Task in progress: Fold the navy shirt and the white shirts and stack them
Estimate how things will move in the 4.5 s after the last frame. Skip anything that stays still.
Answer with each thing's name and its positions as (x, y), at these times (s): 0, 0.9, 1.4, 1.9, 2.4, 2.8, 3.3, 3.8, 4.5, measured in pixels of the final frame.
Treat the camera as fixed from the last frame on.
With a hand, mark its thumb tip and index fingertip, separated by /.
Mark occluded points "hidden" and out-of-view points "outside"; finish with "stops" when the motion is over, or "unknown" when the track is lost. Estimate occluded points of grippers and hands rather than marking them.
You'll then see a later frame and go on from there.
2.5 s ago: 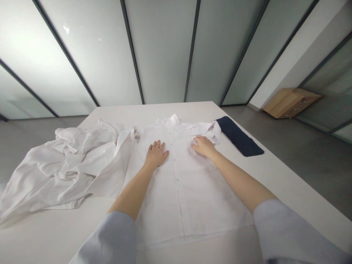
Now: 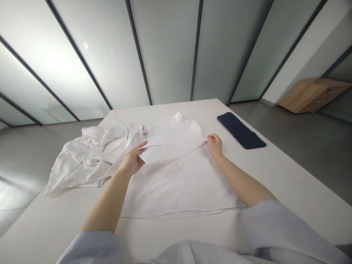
left hand: (144, 150)/(147, 144) (153, 161)/(152, 154) (150, 164)/(152, 155) (150, 160)/(150, 154) (161, 151)/(160, 144) (161, 152)/(160, 144) (162, 152)/(160, 144) (162, 150)/(160, 142) (158, 148)/(158, 144)
right hand: (209, 137)/(207, 139) (207, 138)/(206, 139) (207, 138)/(205, 140) (207, 138)/(205, 139) (206, 136)/(207, 137) (197, 133)/(198, 129) (189, 134)/(193, 129) (192, 145)/(196, 138) (194, 144)/(196, 140)

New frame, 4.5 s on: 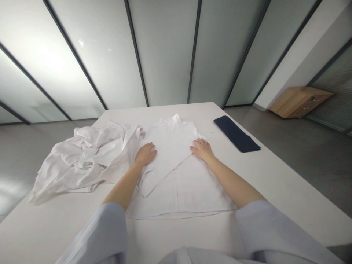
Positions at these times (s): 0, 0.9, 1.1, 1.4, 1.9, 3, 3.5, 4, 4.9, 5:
left hand: (155, 151)/(154, 146) (154, 150)/(154, 145) (142, 140)/(142, 133) (127, 137)/(127, 135) (129, 140)/(128, 137) (157, 148)/(157, 141) (154, 147)/(156, 145) stops
right hand: (192, 147)/(193, 142) (194, 147)/(193, 145) (194, 147)/(193, 145) (194, 147)/(193, 145) (194, 147)/(193, 145) (195, 142)/(194, 147) (191, 141)/(189, 143) (188, 138)/(185, 141) (191, 155)/(195, 148) (192, 153)/(194, 149)

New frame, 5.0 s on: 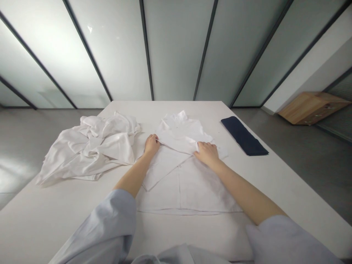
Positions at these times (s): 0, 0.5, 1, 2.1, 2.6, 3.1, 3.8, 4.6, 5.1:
left hand: (156, 142)/(159, 140) (155, 142)/(158, 140) (152, 141)/(154, 138) (152, 141)/(154, 139) (152, 141)/(155, 139) (154, 135)/(155, 132) (162, 124)/(163, 124) (159, 119)/(161, 118) (158, 119)/(159, 117)
right hand: (196, 151)/(198, 147) (215, 146)/(213, 145) (211, 140)/(209, 138) (218, 164)/(214, 162) (225, 169)/(217, 163) (213, 146)/(212, 146) (209, 148)/(207, 147) (203, 153)/(201, 147) (203, 153)/(201, 147)

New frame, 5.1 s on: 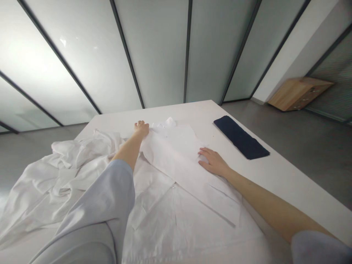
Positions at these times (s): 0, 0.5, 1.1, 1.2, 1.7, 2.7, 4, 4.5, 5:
white button-up shirt: (175, 177) (175, 175) (174, 173) (173, 173) (173, 174) (175, 176) (174, 172) (174, 174) (176, 188)
left hand: (146, 129)/(148, 127) (142, 151)/(143, 143) (129, 153)/(130, 150) (133, 152)/(131, 149) (132, 148)/(133, 140) (141, 134)/(142, 137) (153, 147)/(147, 141) (152, 147)/(146, 141) (152, 155)/(146, 147)
right hand: (200, 162)/(197, 154) (200, 161)/(197, 154) (199, 160)/(197, 153) (199, 159)/(197, 153) (199, 157)/(197, 153) (195, 130)/(195, 132) (184, 143)/(187, 137) (186, 144)/(189, 137) (187, 153)/(189, 145)

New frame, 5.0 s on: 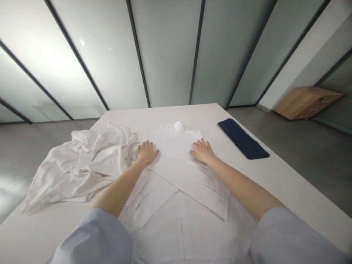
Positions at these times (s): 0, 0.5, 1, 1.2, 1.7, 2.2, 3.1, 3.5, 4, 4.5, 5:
white button-up shirt: (178, 182) (179, 187) (180, 190) (179, 190) (179, 186) (180, 186) (179, 186) (180, 185) (178, 177) (176, 159) (176, 158)
left hand: (158, 150)/(152, 143) (161, 152)/(156, 145) (158, 138)/(157, 136) (160, 140)/(159, 137) (158, 131)/(161, 133) (164, 135)/(161, 130) (172, 144)/(170, 138) (163, 150)/(160, 142) (166, 155)/(158, 146) (167, 147)/(163, 144) (168, 156)/(162, 147)
right hand: (190, 151)/(193, 143) (186, 149)/(189, 142) (185, 137)/(185, 134) (184, 141)/(182, 141) (189, 130)/(184, 131) (182, 134)/(182, 131) (175, 143)/(176, 138) (187, 148)/(188, 140) (185, 159)/(191, 149) (184, 146)/(187, 139) (193, 162)/(193, 152)

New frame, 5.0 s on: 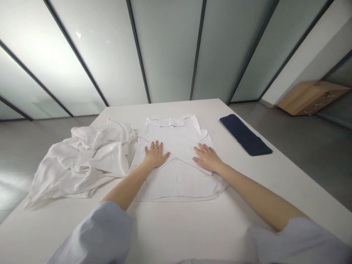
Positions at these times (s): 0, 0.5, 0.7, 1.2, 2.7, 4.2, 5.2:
white button-up shirt: (177, 155) (174, 142) (173, 142) (174, 144) (174, 144) (181, 156) (182, 155)
left hand: (168, 153)/(162, 143) (166, 140)/(160, 135) (164, 147)/(160, 143) (161, 163)/(156, 153) (170, 166)/(170, 167) (132, 175)/(136, 173) (138, 133)/(136, 129)
right hand: (193, 158)/(194, 148) (193, 141)/(194, 136) (190, 145)/(189, 138) (197, 161)/(196, 151) (190, 169)/(185, 168) (236, 165)/(234, 167) (222, 129)/(222, 128)

